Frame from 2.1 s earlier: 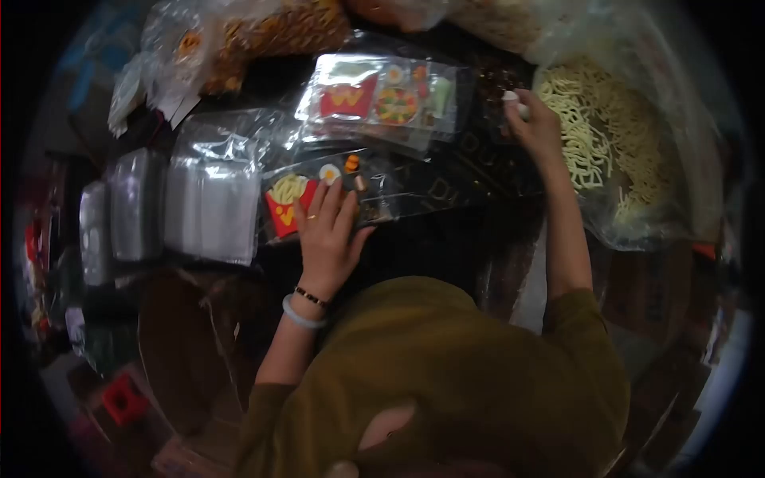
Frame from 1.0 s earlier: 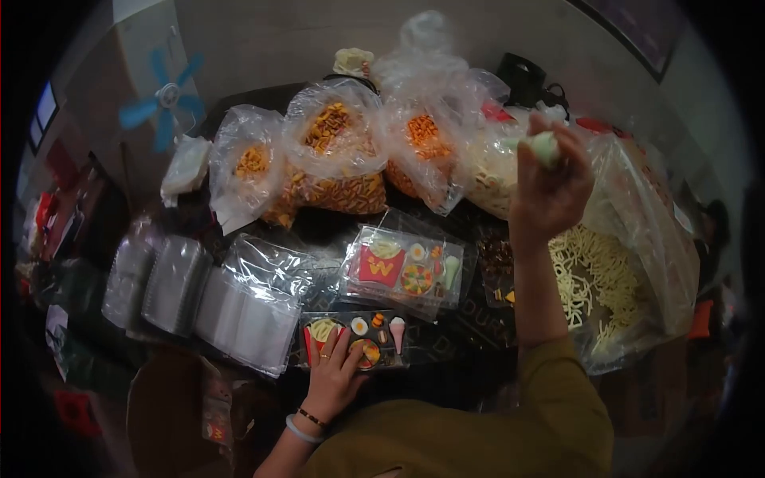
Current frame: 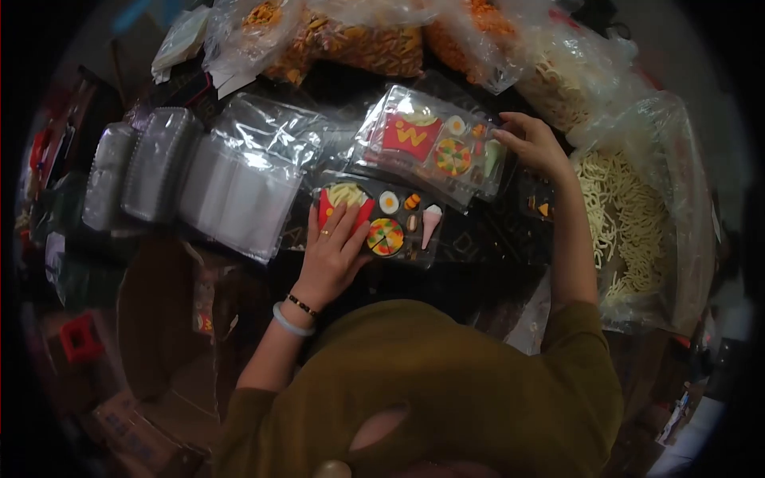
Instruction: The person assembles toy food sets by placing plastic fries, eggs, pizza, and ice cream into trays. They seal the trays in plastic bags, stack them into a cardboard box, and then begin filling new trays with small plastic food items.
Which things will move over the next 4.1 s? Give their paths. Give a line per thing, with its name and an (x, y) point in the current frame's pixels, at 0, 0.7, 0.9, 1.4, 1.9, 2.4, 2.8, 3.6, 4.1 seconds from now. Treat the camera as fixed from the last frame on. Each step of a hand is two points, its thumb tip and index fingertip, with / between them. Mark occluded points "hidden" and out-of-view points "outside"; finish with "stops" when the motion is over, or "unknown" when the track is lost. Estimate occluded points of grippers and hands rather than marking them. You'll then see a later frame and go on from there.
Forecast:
toy food tray with pink ice cream: (378, 221) (368, 235) (370, 236) (373, 225) (377, 230) (423, 228) (442, 235) (451, 235) (467, 227)
pink toy ice cream cone: (430, 222) (415, 250) (420, 247) hidden hidden hidden hidden hidden (505, 240)
clear plastic tray lid: (445, 143) (382, 255) (382, 245) (373, 226) (377, 231) (422, 230) (443, 236) (451, 236) (467, 227)
clear plastic bag: (285, 134) (285, 134) (285, 134) (285, 134) (285, 134) (292, 136) (295, 136) (274, 160) (298, 172)
left hand: (364, 257)/(368, 224) (300, 240)/(306, 206) (283, 225)/(314, 200) (330, 219)/(310, 188) (332, 220)/(318, 198) (346, 182)/(336, 163) (344, 178)/(364, 153) (308, 194)/(331, 165) (303, 234)/(309, 214)
right hand: (497, 131)/(504, 117) (412, 217)/(409, 212) (411, 206)/(408, 202) (415, 278)/(409, 198) (397, 272)/(403, 204) (422, 256)/(416, 203) (432, 265)/(437, 209) (439, 257)/(443, 206) (368, 194)/(355, 183)

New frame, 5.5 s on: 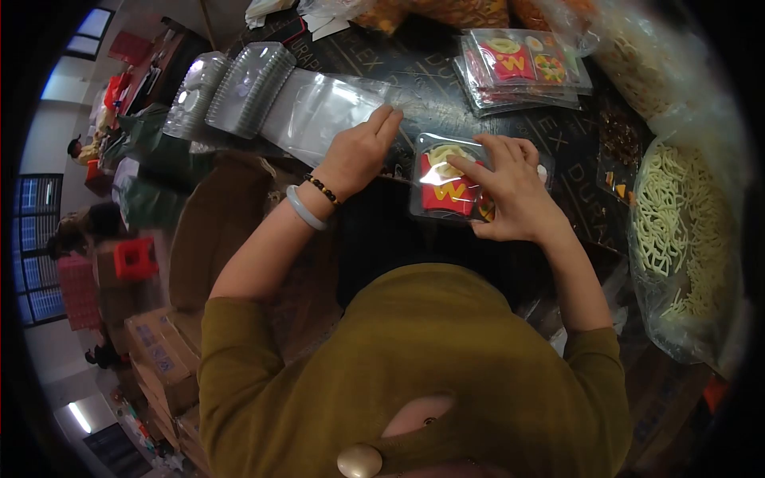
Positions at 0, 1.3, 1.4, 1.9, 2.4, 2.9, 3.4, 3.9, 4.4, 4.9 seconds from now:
toy food tray with pink ice cream: (480, 179) (458, 151) (463, 154) (477, 136) (456, 144) (444, 232) (446, 212) (433, 214) (445, 228) (445, 228)
pink toy ice cream cone: hidden (506, 167) (509, 167) (528, 139) (496, 162) (463, 174) (462, 186) (467, 210) (489, 232) (489, 232)
clear plastic tray lid: (480, 179) (459, 151) (465, 153) (481, 136) (457, 145) hidden hidden hidden hidden hidden
clear plastic bag: (353, 105) (412, 132) (432, 140) (467, 134) (456, 144) (445, 215) (446, 212) (433, 214) (445, 228) (445, 228)
toy food tray with green ice cream: (528, 59) (528, 59) (528, 59) (528, 59) (528, 59) (528, 59) (528, 59) (528, 59) (511, 62) (460, 84)
clear plastic bag: (528, 59) (528, 59) (528, 59) (528, 59) (528, 59) (528, 59) (528, 59) (528, 59) (511, 62) (461, 83)
left hand: (382, 138)/(400, 114) (417, 169)/(448, 131) (419, 173)/(452, 133) (426, 149)/(464, 109) (475, 221)/(538, 198) (407, 122)/(409, 117) (414, 197)/(426, 198) (425, 232)/(438, 224) (456, 94)/(425, 69) (397, 80)/(402, 75)
right hand: (481, 219)/(456, 160) (500, 163)/(531, 136) (513, 173)/(531, 155) (531, 153)/(524, 159) (498, 182)/(504, 170) (498, 138)/(492, 126) (499, 207)/(490, 208) (574, 126)/(578, 115) (567, 68)/(570, 67) (555, 91)/(550, 75)

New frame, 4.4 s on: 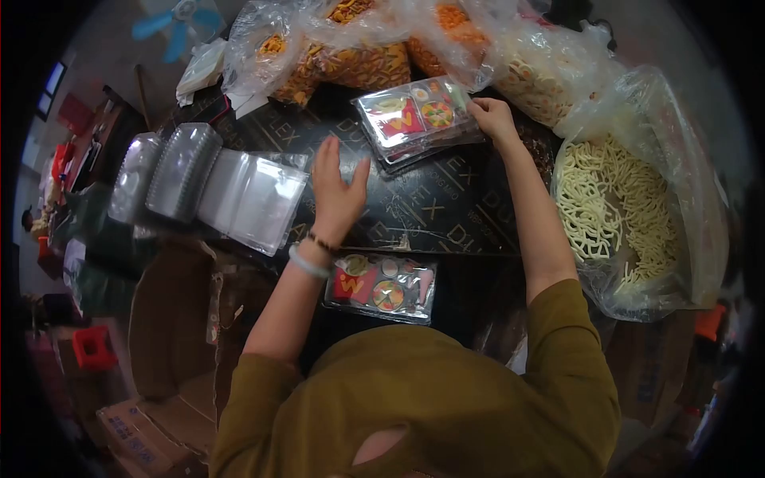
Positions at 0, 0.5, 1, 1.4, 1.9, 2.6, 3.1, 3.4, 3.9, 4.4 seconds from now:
toy food tray with green ice cream: (416, 112) (370, 145) (385, 204) (384, 200) (380, 201) (372, 193) (360, 194) (379, 193) (454, 207) (438, 197)
clear plastic bag: (416, 112) (369, 145) (386, 204) (385, 200) (383, 201) (379, 193) (358, 193) (345, 192) (294, 163) (308, 166)
left hand: (364, 157)/(335, 138) (312, 154)/(316, 147) (312, 202)/(329, 196) (308, 209)/(322, 199) (306, 212)/(307, 200) (306, 211)/(305, 199) (280, 198)/(288, 197) (267, 187)/(274, 195) (226, 149)/(224, 157) (405, 213)/(408, 208)
right hand: (467, 104)/(471, 102) (453, 132)/(448, 118) (466, 143)/(442, 132) (467, 140)/(458, 146) (491, 149)/(483, 154) (486, 165)/(459, 167) (417, 199)/(426, 192) (441, 186)/(448, 184) (451, 250)/(444, 180) (435, 227)/(432, 167)

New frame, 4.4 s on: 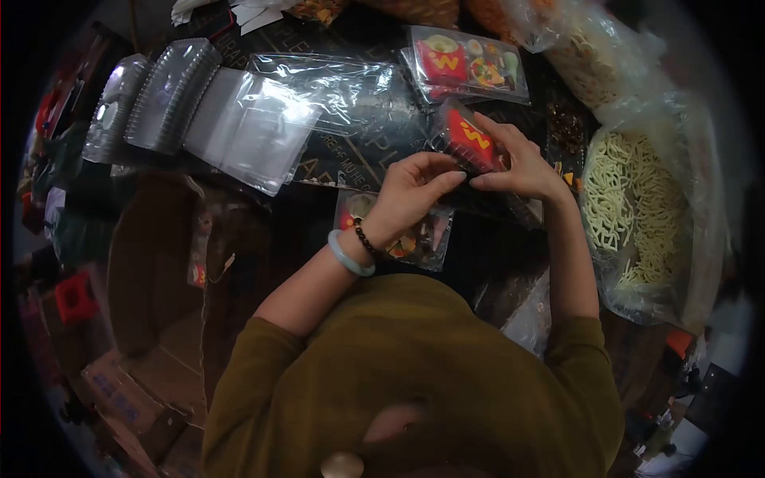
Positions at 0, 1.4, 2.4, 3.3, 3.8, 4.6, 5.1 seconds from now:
toy food tray with green ice cream: (488, 155) (483, 140) (480, 142) (504, 136) (514, 155) (480, 162) (494, 181)
clear plastic tray lid: hidden (481, 146) (465, 154) (458, 187) (183, 7) hidden hidden
left hand: (452, 167)/(453, 161) (459, 116)/(465, 121) (456, 142)/(407, 92) (424, 153)/(407, 138) (183, 14)/(160, 25) (410, 116)/(391, 68) (393, 126)/(402, 103)
right hand: (476, 187)/(478, 118) (471, 141)/(460, 108) (459, 172)/(488, 100) (494, 161)/(510, 99) (504, 199)/(521, 121) (476, 206)/(479, 132) (486, 218)/(496, 144)

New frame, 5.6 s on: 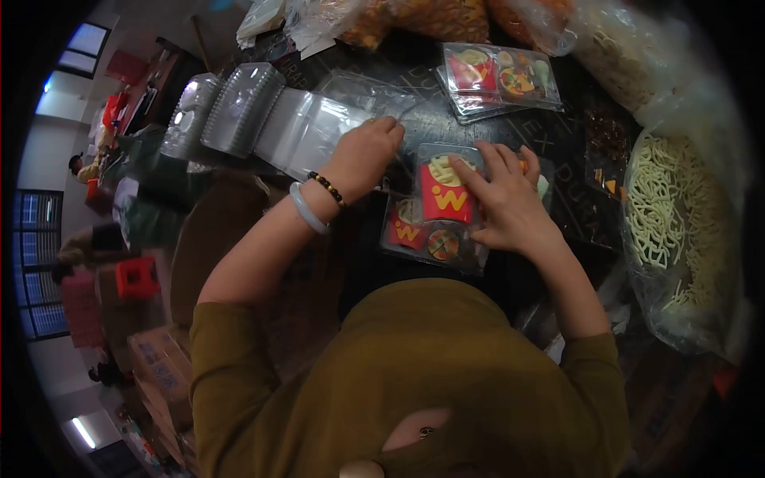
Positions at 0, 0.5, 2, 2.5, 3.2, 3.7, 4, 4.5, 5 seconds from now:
toy food tray with green ice cream: (480, 186) (458, 176) (439, 241) (435, 226) (437, 239) (443, 244) stops
clear plastic bag: (365, 108) (378, 114) (434, 230) (433, 226) (437, 239) (443, 244) stops
bagged toy food tray with green ice cream: (501, 75) (501, 75) hidden hidden (501, 74) (462, 150) (471, 167) (587, 99) hidden
left hand: (387, 145)/(399, 132) (385, 170)/(414, 141) (366, 158)/(369, 153) (385, 192)/(386, 175) (454, 291)/(463, 254) (429, 135)/(432, 121) (411, 148)/(425, 134) (543, 72)/(547, 31) unknown
right hand: (475, 227)/(457, 160) (445, 201)/(432, 141) (457, 161)/(449, 150) (478, 202)/(465, 202) (514, 112)/(498, 41) (486, 183)/(477, 91) (555, 93)/(502, 102) (640, 132)/(626, 102) (453, 240)/(465, 228)

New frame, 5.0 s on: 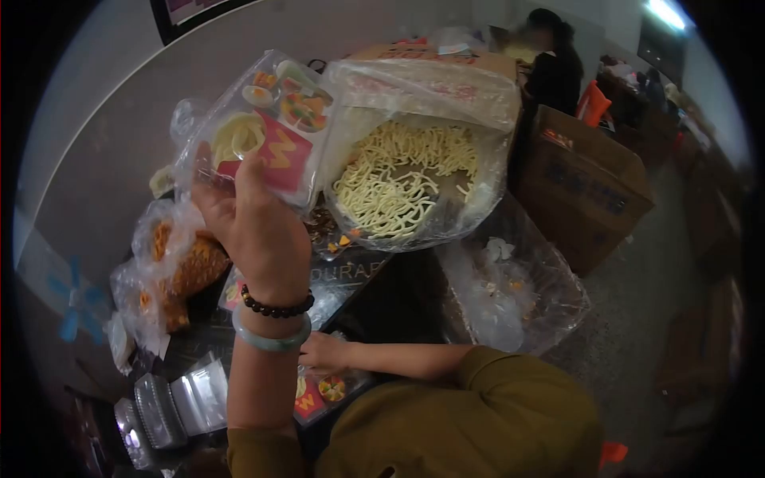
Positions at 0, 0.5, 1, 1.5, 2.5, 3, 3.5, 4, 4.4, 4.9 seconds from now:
bagged toy food tray with green ice cream: (265, 129) (353, 102) (326, 92) (316, 121) (272, 273) (265, 303) (253, 326) (253, 330) (253, 338) (253, 331)
left hand: (248, 155)/(215, 135) (349, 106)/(304, 81) (324, 111)/(267, 90) (308, 140)/(258, 122) (236, 315)/(248, 304) (227, 338)/(228, 319) (225, 356)/(216, 342) (225, 358)/(217, 344) (246, 352)/(203, 340) (284, 337)/(249, 296)
right hand: (309, 374)/(302, 362) (315, 393)/(312, 374) (316, 336)/(316, 332) (378, 121)/(358, 104) (278, 220)/(271, 222) (282, 236)/(268, 246) (273, 250)/(276, 261) (285, 262)/(278, 274) (278, 301)/(280, 304) (274, 300)/(278, 301)

